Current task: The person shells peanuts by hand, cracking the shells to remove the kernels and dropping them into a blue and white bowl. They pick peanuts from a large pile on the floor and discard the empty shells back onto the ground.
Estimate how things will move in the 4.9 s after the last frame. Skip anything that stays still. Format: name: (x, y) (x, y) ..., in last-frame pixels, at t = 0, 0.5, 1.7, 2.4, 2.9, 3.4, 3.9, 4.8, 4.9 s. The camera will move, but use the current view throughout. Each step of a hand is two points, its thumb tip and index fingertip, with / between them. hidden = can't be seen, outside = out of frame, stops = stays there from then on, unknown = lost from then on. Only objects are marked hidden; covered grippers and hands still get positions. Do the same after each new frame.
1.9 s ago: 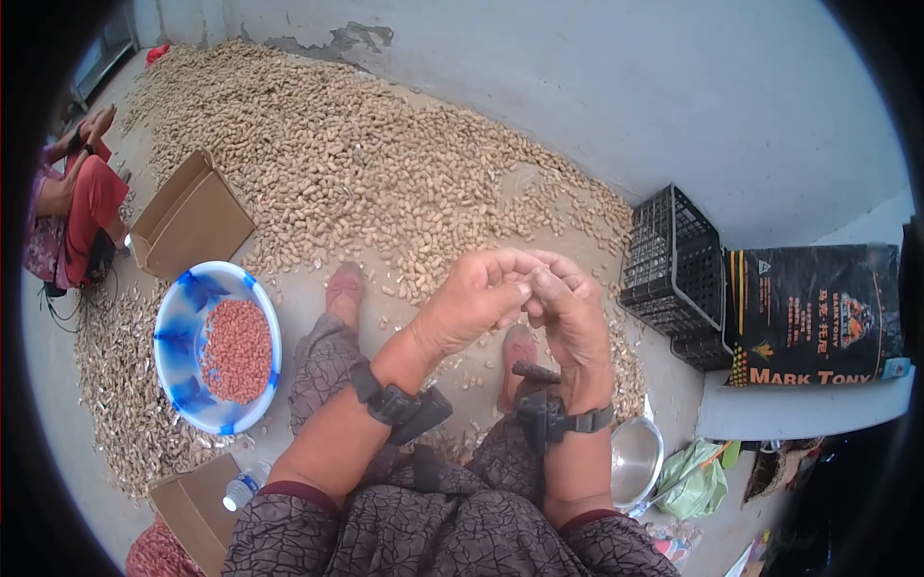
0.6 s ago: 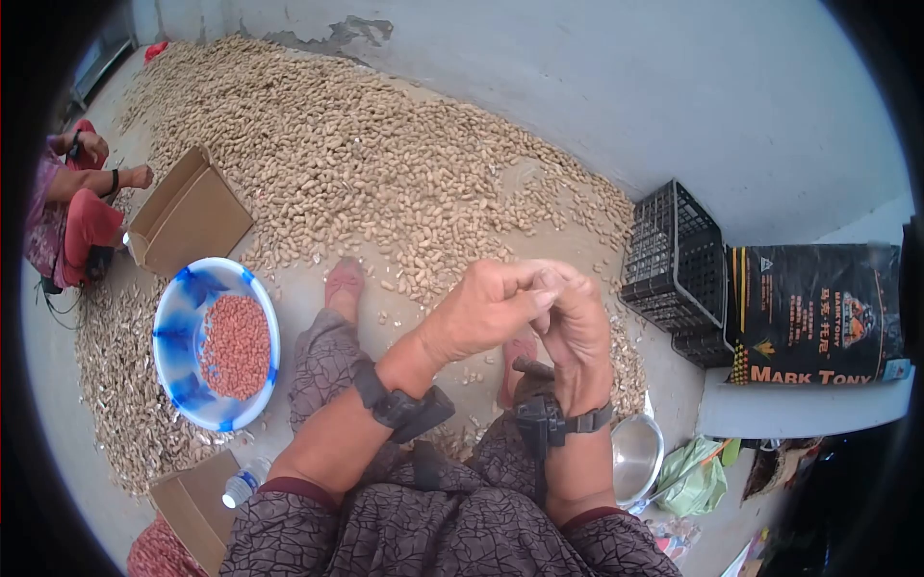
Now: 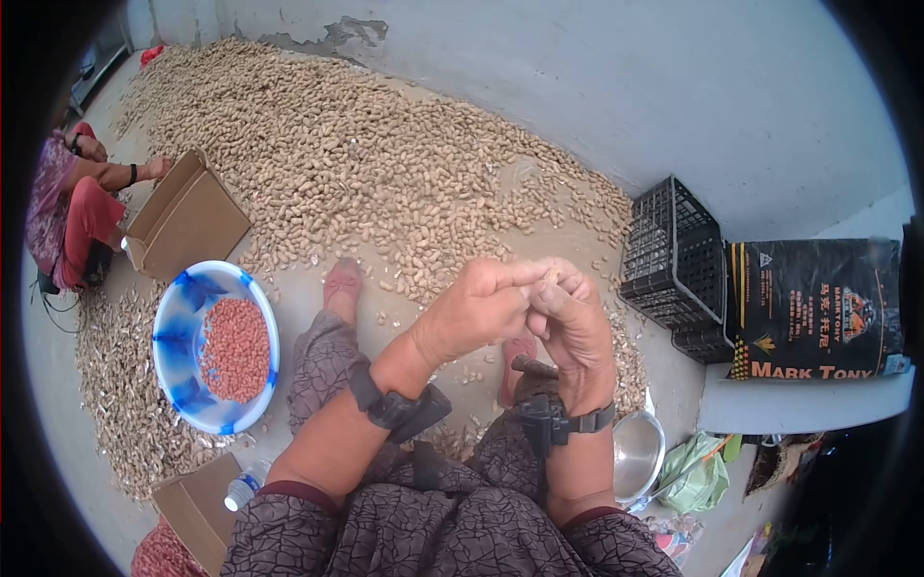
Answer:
peanut in shell: (554, 277) (545, 279) (541, 270) (534, 270) (529, 271) (511, 265) (517, 257) hidden hidden
left hand: (534, 293)/(570, 280) (537, 282)/(542, 301) (533, 266)/(537, 269) (532, 280)/(526, 285) (514, 254)/(526, 270) (502, 236)/(511, 269) (531, 264)/(534, 277) (494, 242)/(506, 266) (503, 244)/(515, 267)
right hand: (542, 284)/(525, 276) (538, 282)/(535, 284) (546, 273)/(536, 275) (536, 289)/(529, 289) (540, 279)/(529, 281) (526, 287)/(525, 282) (540, 274)/(540, 278) (552, 262)/(545, 280) (563, 254)/(534, 284)

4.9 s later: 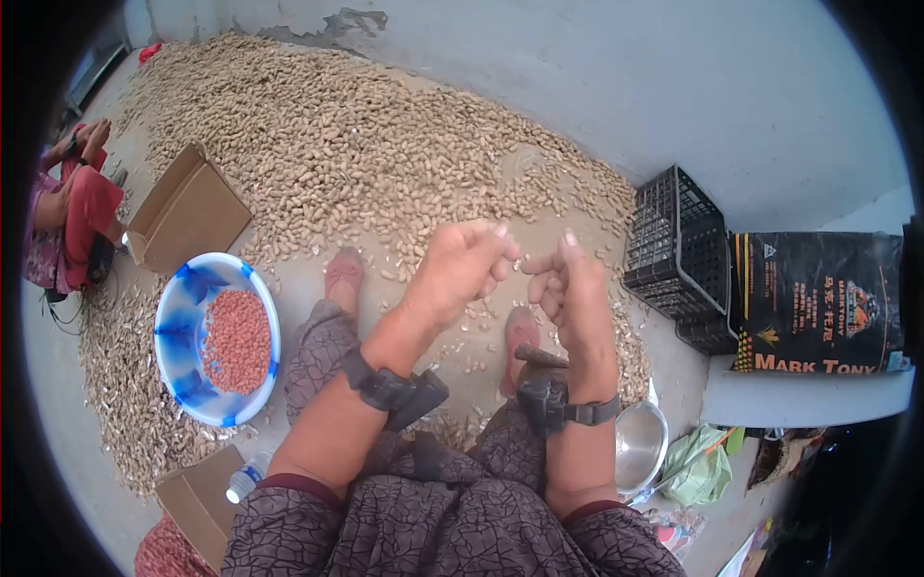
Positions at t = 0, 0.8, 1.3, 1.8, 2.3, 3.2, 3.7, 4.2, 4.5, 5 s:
peanut in shell: hidden (521, 252) (529, 259) (526, 272) hidden hidden (510, 250) (521, 247) (517, 249) (506, 244)
left hand: (503, 230)/(515, 253) (508, 240)/(518, 244) (526, 257)/(544, 255) (536, 275)/(561, 273) (546, 275)/(565, 276) (528, 250)/(541, 251) (499, 236)/(518, 243) (510, 234)/(525, 248) (503, 226)/(520, 247) (499, 227)/(523, 255)
right hand: (564, 239)/(535, 270) (535, 254)/(531, 252) (541, 255)/(538, 241) (526, 275)/(514, 248) (534, 269)/(517, 251) (544, 246)/(540, 260) (523, 252)/(517, 264) (536, 248)/(529, 257) (535, 249)/(530, 261) (523, 252)/(519, 245)

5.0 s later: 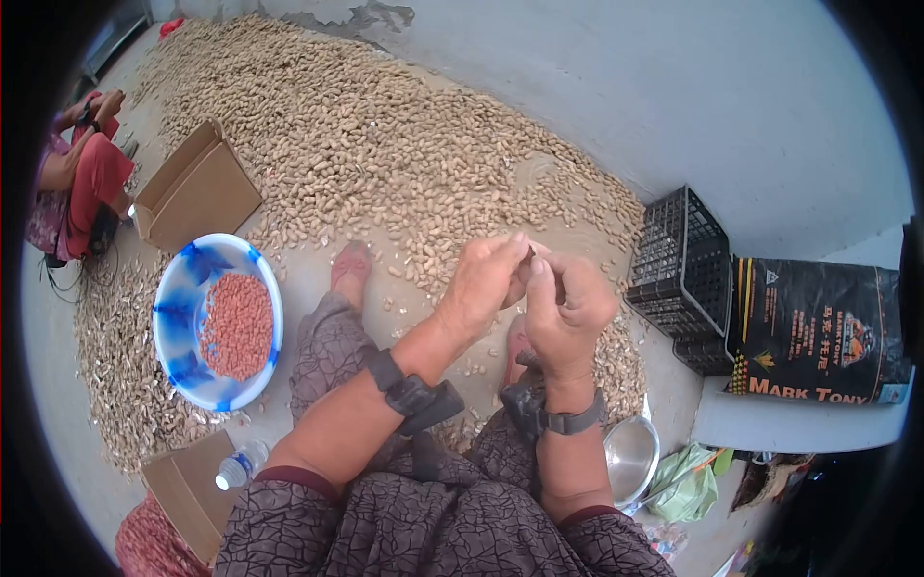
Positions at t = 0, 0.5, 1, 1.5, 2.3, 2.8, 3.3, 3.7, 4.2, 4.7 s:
peanut in shell: (530, 251) (544, 259) (634, 276) hidden hidden hidden hidden hidden hidden hidden
handful of unshelled peanuts: hidden hidden hidden hidden hidden hidden (547, 332) (528, 318) (504, 300) (495, 301)
left hand: (524, 234)/(544, 264) (524, 235)/(546, 255) (508, 232)/(528, 243) (269, 151)/(268, 158) (233, 302)/(236, 303) (229, 322)/(225, 327) (305, 213)/(311, 220) (472, 215)/(471, 226) (446, 230)/(450, 241) (433, 221)/(440, 232)
right hand: (546, 260)/(543, 253) (560, 254)/(553, 257) (648, 266)/(642, 271) (582, 381)/(581, 392) (528, 379)/(531, 382) (519, 348)/(527, 354) (548, 318)/(541, 322) (494, 306)/(507, 307) (507, 286)/(499, 295) (467, 289)/(472, 285)

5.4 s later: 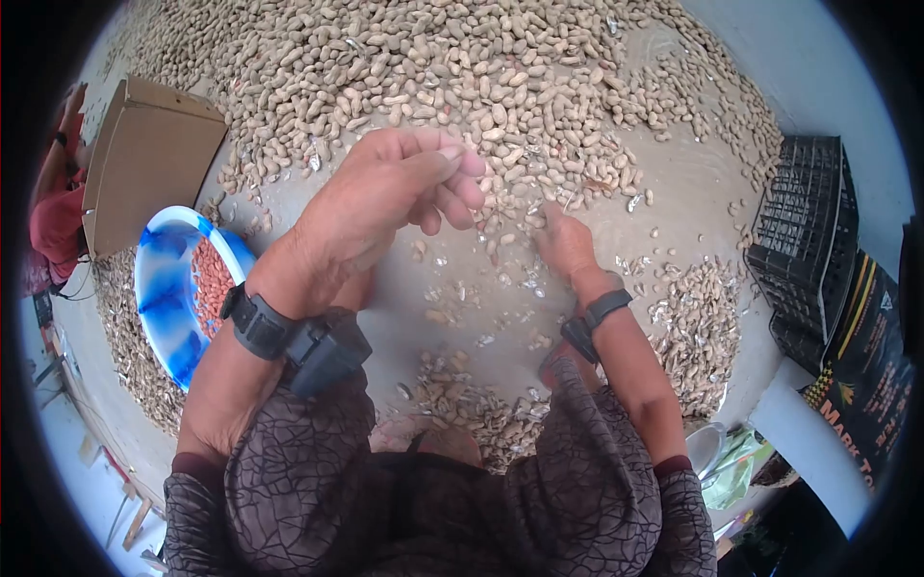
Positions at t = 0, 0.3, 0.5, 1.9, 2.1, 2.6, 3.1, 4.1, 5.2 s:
handful of unshelled peanuts: (570, 258) (562, 257) (553, 258) outside hidden hidden hidden hidden outside
peanut in shell: hidden hidden hidden (812, 549) hidden hidden hidden hidden outside
right hand: (539, 231)/(545, 216) (550, 239)/(544, 243) (538, 230)/(537, 243) (794, 572)/(840, 513) unknown

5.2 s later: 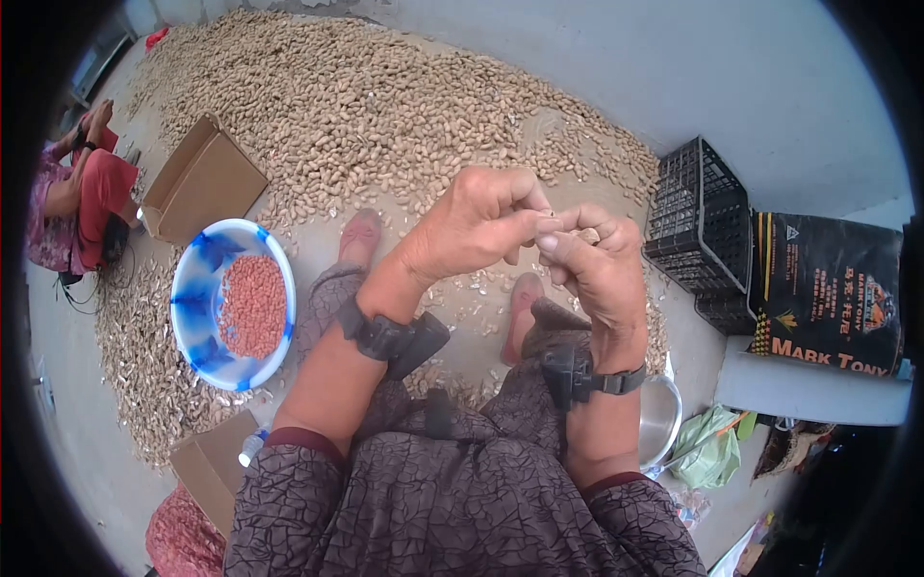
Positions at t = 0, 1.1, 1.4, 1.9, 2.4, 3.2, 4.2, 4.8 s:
handful of unshelled peanuts: (572, 284) (552, 267) (549, 268) hidden hidden hidden (562, 277) hidden
peanut in shell: (550, 224) (548, 208) (549, 204) (559, 204) (566, 208) hidden hidden hidden
left hand: (548, 221)/(539, 226) (528, 198)/(536, 203) (519, 200)/(530, 201) (527, 206)/(548, 199) (544, 223)/(564, 233) (509, 202)/(529, 209) (546, 235)/(562, 222) (553, 237)/(577, 228)
right hand: (544, 239)/(543, 234) (561, 207)/(551, 214) (564, 206)/(553, 211) (560, 213)/(561, 195) (568, 214)/(565, 202) (560, 245)/(551, 256) (552, 225)/(546, 201) (551, 238)/(537, 202)

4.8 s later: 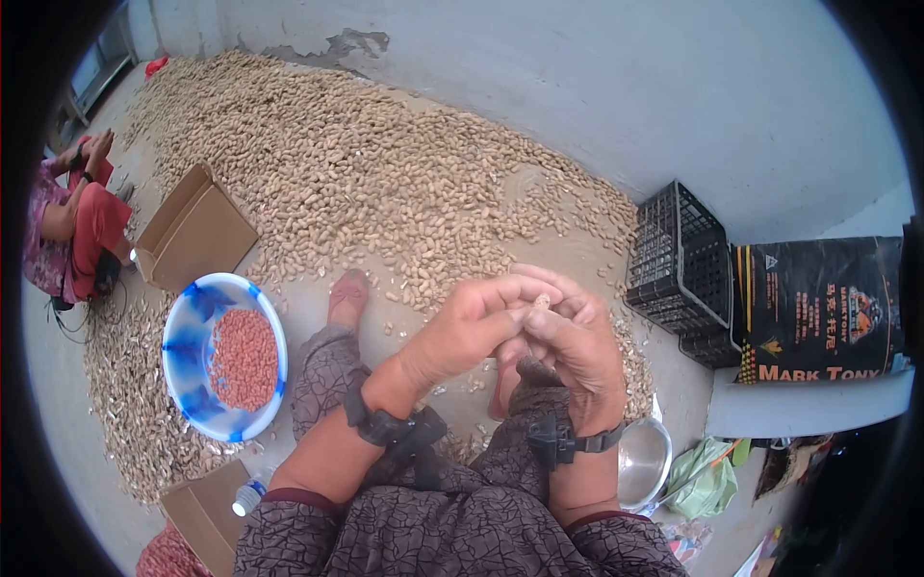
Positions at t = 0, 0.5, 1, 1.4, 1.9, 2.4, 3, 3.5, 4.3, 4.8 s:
peanut in shell: (541, 303) hidden hidden hidden hidden hidden (531, 290) (528, 286) (524, 280) (518, 280)
left hand: (533, 310)/(556, 299) (540, 331)/(554, 321) (539, 319)/(562, 307) (521, 305)/(554, 297) (529, 309)/(556, 294) (531, 309)/(551, 299) (513, 296)/(536, 284) (524, 305)/(545, 288) (512, 280)/(515, 289) (509, 278)/(501, 306)
right hand: (531, 311)/(518, 275) (530, 307)/(514, 286) (528, 294)/(509, 288) (531, 287)/(509, 286) (528, 300)/(509, 285) (523, 295)/(506, 286) (512, 299)/(507, 267) (519, 293)/(506, 286) (537, 271)/(520, 298) (524, 284)/(515, 317)

